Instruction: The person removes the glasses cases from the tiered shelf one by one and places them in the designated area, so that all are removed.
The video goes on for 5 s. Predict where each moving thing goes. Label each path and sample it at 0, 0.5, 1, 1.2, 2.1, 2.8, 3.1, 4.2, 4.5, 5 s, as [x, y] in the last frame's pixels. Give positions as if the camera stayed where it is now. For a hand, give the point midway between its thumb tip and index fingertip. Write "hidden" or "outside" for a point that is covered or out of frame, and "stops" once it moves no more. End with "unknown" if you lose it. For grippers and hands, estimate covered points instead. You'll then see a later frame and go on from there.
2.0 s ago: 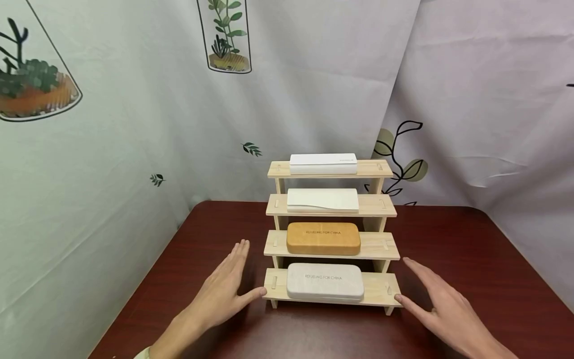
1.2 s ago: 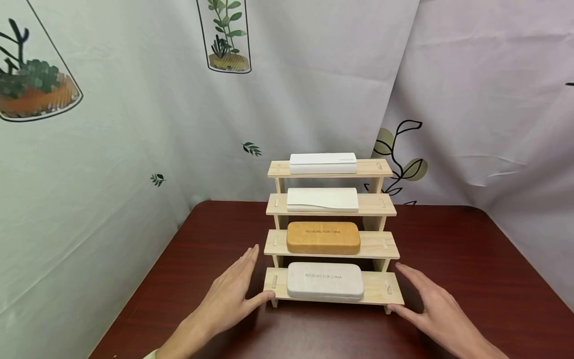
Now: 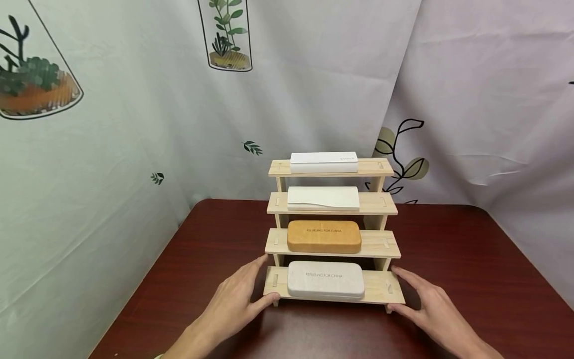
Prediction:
left hand: [268, 278] [273, 279] [275, 280] [279, 281] [289, 279] [293, 280] stops

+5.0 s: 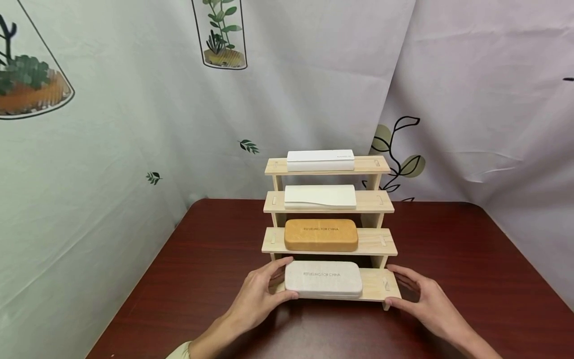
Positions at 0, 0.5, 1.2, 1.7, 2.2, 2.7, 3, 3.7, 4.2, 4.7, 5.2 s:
light gray glasses case: [324, 279] [324, 282] [325, 284] [322, 278] [309, 264] [289, 245] [275, 235] [245, 217] [233, 209] [230, 207] [228, 205]
left hand: [292, 280] [292, 282] [291, 283] [284, 279] [268, 268] [248, 249] [235, 241] [205, 225] [198, 219] [196, 214] [196, 210]

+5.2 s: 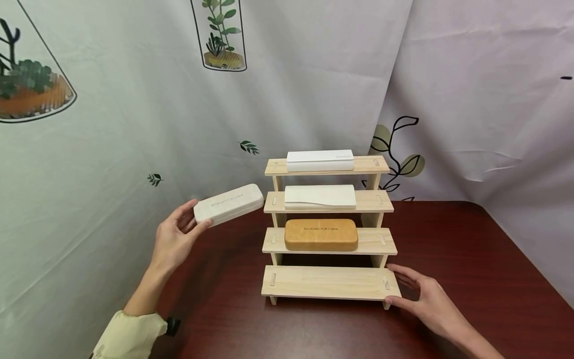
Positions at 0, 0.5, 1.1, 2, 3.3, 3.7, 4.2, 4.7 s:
light gray glasses case: [229, 205] [232, 206] [238, 212] [235, 216] [229, 215] stops
left hand: [196, 211] [202, 211] [211, 216] [210, 219] [204, 219] stops

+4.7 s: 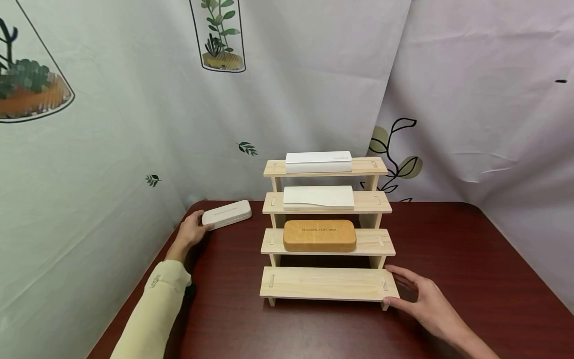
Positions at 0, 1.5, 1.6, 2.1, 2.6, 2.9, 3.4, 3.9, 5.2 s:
left hand: [200, 218] [203, 202] [205, 202] [218, 202] [233, 209] [241, 214] [251, 222] [257, 227] [280, 232]
right hand: [382, 286] [385, 279] [385, 278] [388, 273] [389, 265] [387, 261] [387, 255] [386, 251] [381, 244]

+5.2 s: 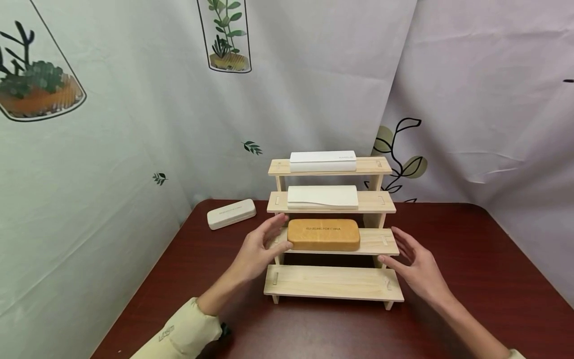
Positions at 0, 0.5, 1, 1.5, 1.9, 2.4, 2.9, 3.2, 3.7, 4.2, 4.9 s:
tan-orange glasses case: [324, 234] [324, 234] [324, 234] [324, 235] [324, 235] [323, 235] [323, 235] [322, 235] [320, 234] [317, 232] [306, 228]
left hand: [284, 230] [292, 232] [294, 233] [294, 233] [295, 234] [293, 234] [292, 234] [291, 234] [289, 234] [284, 231] [273, 231]

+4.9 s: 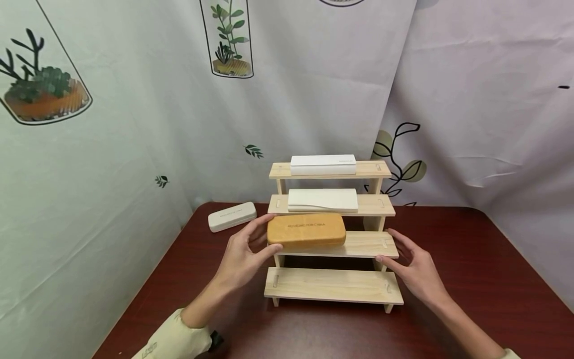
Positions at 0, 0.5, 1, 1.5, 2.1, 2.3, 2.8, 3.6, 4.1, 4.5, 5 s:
tan-orange glasses case: [307, 230] [293, 230] [278, 232] [267, 234] [255, 237] [252, 238] [247, 238] [243, 235] [240, 230] stops
left hand: [274, 232] [259, 234] [244, 237] [233, 240] [222, 244] [218, 245] [214, 245] [211, 243] [209, 237] stops

